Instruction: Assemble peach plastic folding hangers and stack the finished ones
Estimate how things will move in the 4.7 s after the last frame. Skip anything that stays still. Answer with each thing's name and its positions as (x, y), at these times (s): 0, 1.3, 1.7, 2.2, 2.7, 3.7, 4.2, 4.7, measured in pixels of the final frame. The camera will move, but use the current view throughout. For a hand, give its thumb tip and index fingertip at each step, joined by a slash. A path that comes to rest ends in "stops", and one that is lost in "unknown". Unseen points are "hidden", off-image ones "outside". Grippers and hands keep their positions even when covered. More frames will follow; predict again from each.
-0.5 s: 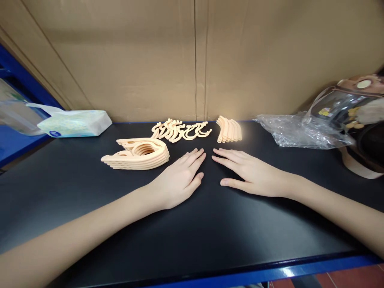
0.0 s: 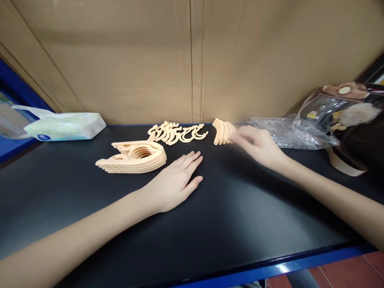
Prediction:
pair of peach curved hanger arms: (232, 131) (216, 152) (209, 183) (212, 191) stops
peach plastic hanger hook: hidden hidden hidden hidden hidden hidden (204, 133) (218, 167)
left hand: (202, 178)/(202, 158) (204, 176)/(204, 146) (201, 185)/(199, 183) (205, 196)/(201, 189) (207, 190)/(204, 181) (190, 173)/(198, 163) stops
right hand: (232, 137)/(229, 143) (232, 157)/(230, 156) (224, 185)/(225, 188) (228, 194)/(227, 195) (218, 180)/(220, 177) (187, 138)/(192, 142) (198, 136)/(201, 139) (226, 173)/(221, 174)

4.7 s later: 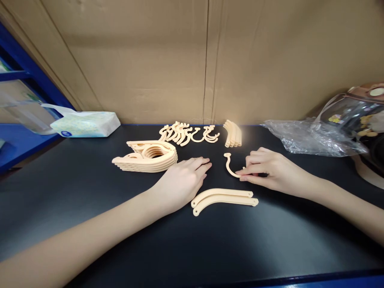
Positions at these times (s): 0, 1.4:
left hand: (204, 174)/(211, 165) (170, 115)/(160, 121)
right hand: (241, 178)/(235, 177) (250, 167)/(237, 167)

